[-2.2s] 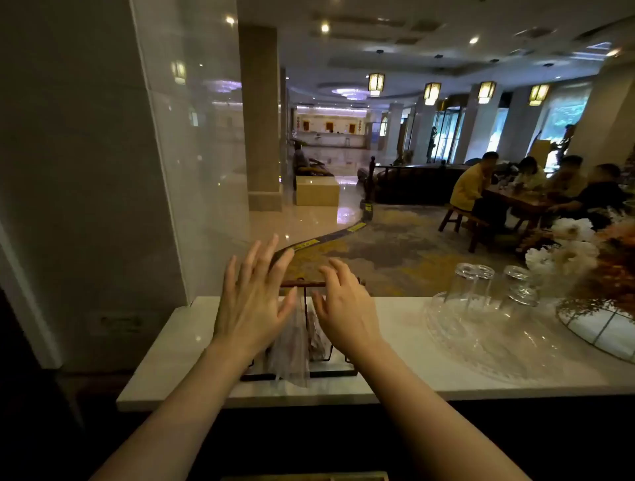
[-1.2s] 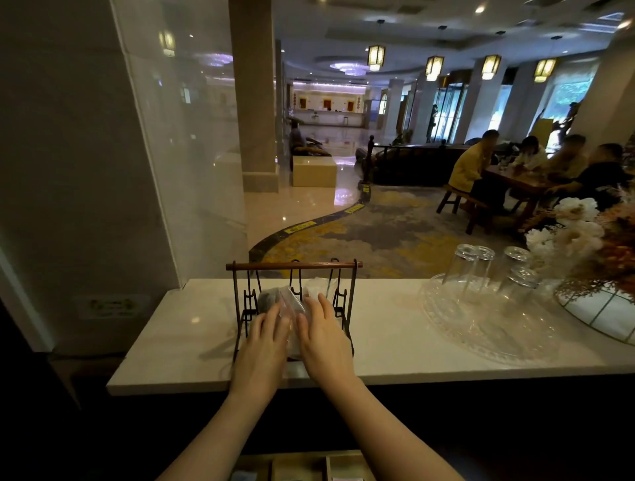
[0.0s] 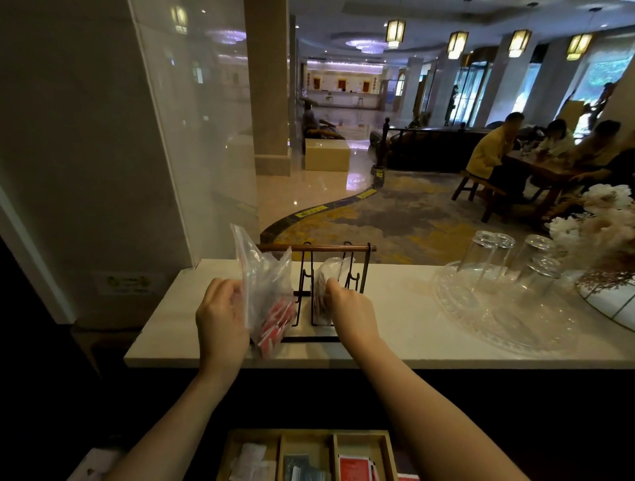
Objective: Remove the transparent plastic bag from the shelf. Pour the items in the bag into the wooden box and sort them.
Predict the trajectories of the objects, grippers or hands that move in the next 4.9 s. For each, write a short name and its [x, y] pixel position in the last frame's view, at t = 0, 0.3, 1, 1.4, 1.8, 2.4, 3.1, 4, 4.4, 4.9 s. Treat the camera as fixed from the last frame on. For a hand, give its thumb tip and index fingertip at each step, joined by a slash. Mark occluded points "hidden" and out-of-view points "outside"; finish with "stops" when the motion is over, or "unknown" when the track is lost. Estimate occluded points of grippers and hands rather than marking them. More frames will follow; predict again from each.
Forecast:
clear plastic bag of white and brown sachets: [325, 284] [323, 290] [309, 391] [275, 443] outside outside outside outside outside outside
clear plastic bag of red sachets: [274, 312] [260, 349] [269, 412] hidden hidden hidden outside stops
clear plastic bag of grey-green sachets: [255, 283] [231, 308] [243, 343] [225, 392] [218, 457] outside outside outside stops
left hand: [247, 296]/[249, 292] [219, 304]/[220, 300] [244, 337]/[260, 343] [249, 378]/[267, 382] [242, 446]/[264, 449] outside outside outside outside outside
right hand: [332, 301]/[328, 282] [333, 296]/[334, 285] [336, 299]/[331, 306] [314, 373]/[307, 374] [313, 451]/[308, 461] outside outside outside unknown

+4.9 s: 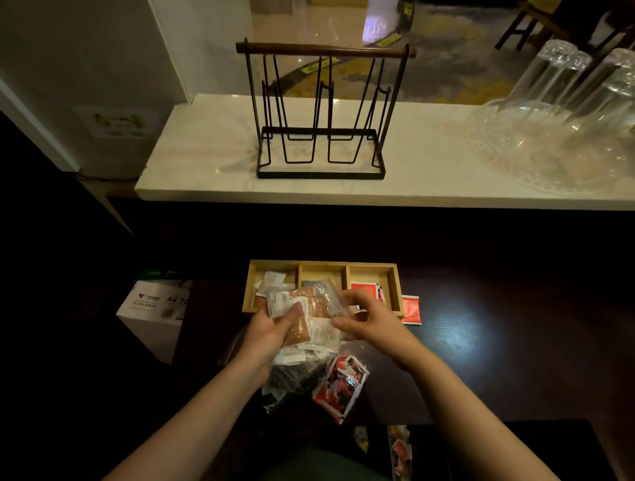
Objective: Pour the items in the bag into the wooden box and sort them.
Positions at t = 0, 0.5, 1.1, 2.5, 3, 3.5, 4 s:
clear plastic bag of white and brown sachets: [307, 319] [310, 331] [318, 365] [314, 372] [314, 370] [318, 365] [324, 359]
left hand: [306, 302]/[298, 296] [278, 310]/[286, 311] [316, 345]/[322, 345] [334, 333]/[334, 341] [329, 338]/[327, 342] [321, 332]/[322, 339] [316, 332]/[317, 339]
right hand: [332, 321]/[334, 298] [357, 309]/[352, 314] [322, 343]/[324, 344] [312, 354]/[323, 327] [319, 339]/[321, 317] [323, 336]/[321, 340] [335, 334]/[332, 335]

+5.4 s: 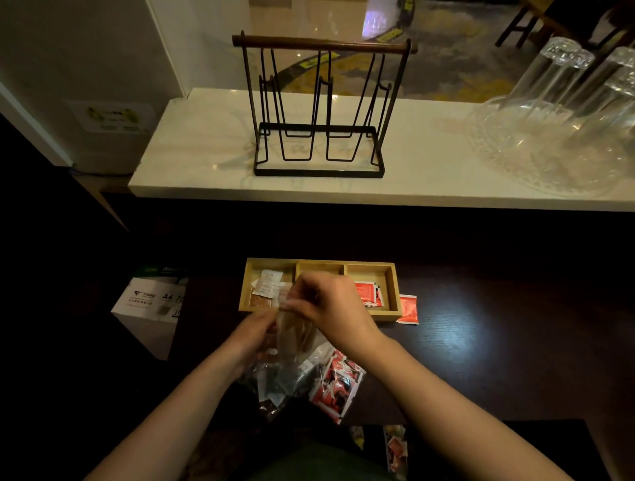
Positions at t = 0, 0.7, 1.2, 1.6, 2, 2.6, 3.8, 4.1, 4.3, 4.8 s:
clear plastic bag of white and brown sachets: [293, 337] [272, 300] [237, 271] [236, 268] [232, 259] [231, 253] [239, 229] [278, 250] [301, 260] [428, 270]
left hand: [281, 312]/[289, 322] [238, 280]/[250, 294] [183, 234]/[189, 248] [189, 218]/[187, 236] [198, 196]/[196, 213] [200, 190]/[197, 207] [195, 174]/[196, 183] [221, 204]/[226, 204] [241, 226]/[246, 226] [316, 300]/[316, 300]
right hand: [281, 301]/[290, 298] [299, 264]/[299, 251] [293, 260]/[292, 254] [284, 267]/[282, 265] [281, 262]/[278, 261] [283, 262]/[279, 260] [297, 246]/[289, 252] [329, 251]/[325, 258] [353, 253]/[354, 259] [441, 306]/[449, 303]

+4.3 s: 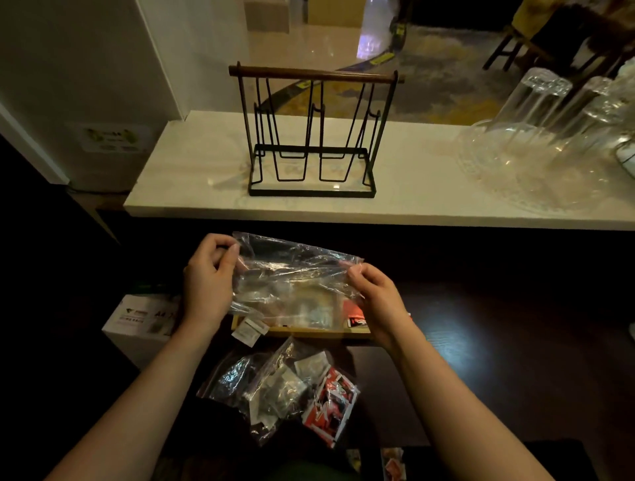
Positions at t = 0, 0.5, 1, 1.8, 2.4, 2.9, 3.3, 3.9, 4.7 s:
clear plastic bag of white and brown sachets: [293, 281] [422, 288] [417, 314] [420, 318] stops
clear plastic bag of red sachets: [328, 403] [328, 403] [327, 401] [321, 401] [325, 410] [327, 405] [329, 401] [332, 386] [330, 367]
left hand: [235, 247]/[240, 246] [309, 320]/[309, 319] [284, 361]/[274, 356] [298, 352]/[298, 357] [317, 354]/[317, 361] [316, 351]/[316, 361] [315, 347]/[317, 359] [297, 354]/[300, 349] [314, 310]/[315, 326]
right hand: [345, 272]/[347, 279] [435, 325]/[443, 321] [417, 348]/[421, 362] [301, 362]/[304, 363] [299, 365]/[304, 351] [310, 358]/[309, 339] [316, 353]/[316, 358] [360, 341]/[356, 345] [327, 337]/[341, 341]

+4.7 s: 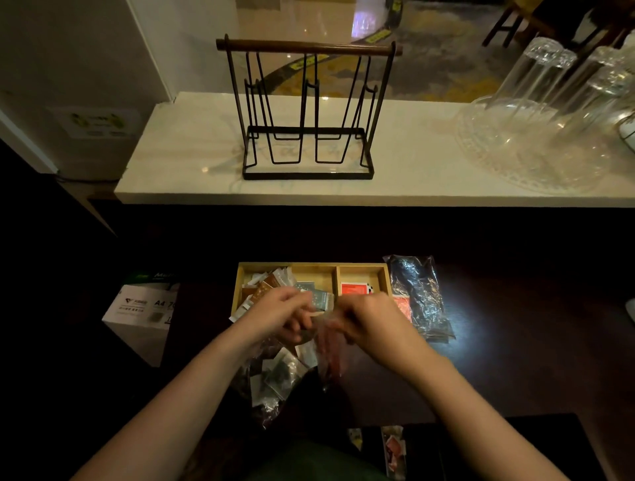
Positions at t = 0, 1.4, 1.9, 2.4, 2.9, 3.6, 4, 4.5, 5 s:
clear plastic bag of red sachets: [330, 349] [329, 276] [348, 269] [359, 278] [354, 267] [354, 248] [362, 239] [420, 269] [414, 284]
left hand: [313, 294]/[314, 310] [289, 242]/[287, 264] [329, 234]/[321, 250] [354, 239]/[344, 252] [345, 226]/[333, 240] [343, 219]/[331, 230] [335, 225]/[329, 238] [313, 305]/[313, 310] [243, 285]/[242, 293]
right hand: [326, 320]/[341, 323] [371, 266]/[373, 265] [385, 269]/[386, 269] [386, 278]/[388, 277] [383, 275]/[385, 272] [387, 270]/[385, 262] [401, 263]/[400, 254] [442, 307]/[441, 296] [413, 314]/[422, 293]

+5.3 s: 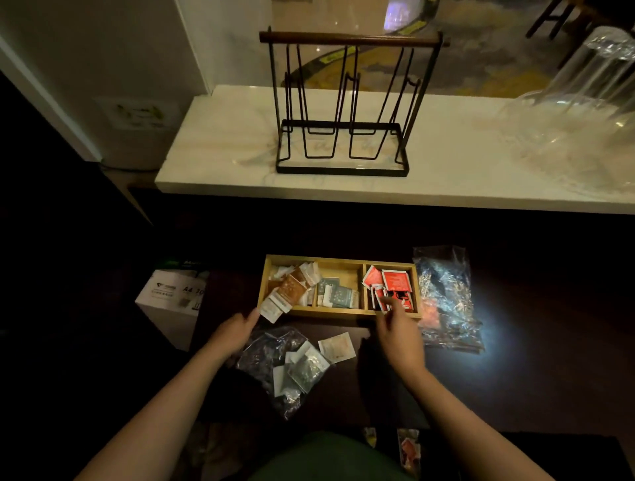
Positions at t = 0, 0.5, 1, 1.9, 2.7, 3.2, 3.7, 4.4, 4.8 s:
clear plastic bag of grey-green sachets: [285, 367] [292, 369] [328, 332] [327, 319] [331, 322] [334, 323] [339, 324] [346, 324] [324, 270]
left hand: [257, 308]/[245, 327] [291, 356]/[291, 357] [328, 308]/[331, 310] [341, 303]/[339, 311] [332, 296]/[336, 311] [333, 298]/[336, 312] [309, 306]/[303, 309] [315, 263]/[324, 277] [299, 287]/[316, 294]
right hand: [381, 313]/[381, 299] [298, 344]/[297, 345] [333, 301]/[328, 296] [332, 314]/[328, 299] [331, 313]/[329, 298] [338, 307]/[332, 302] [379, 291]/[377, 299] [333, 285]/[350, 286] [338, 226]/[343, 233]

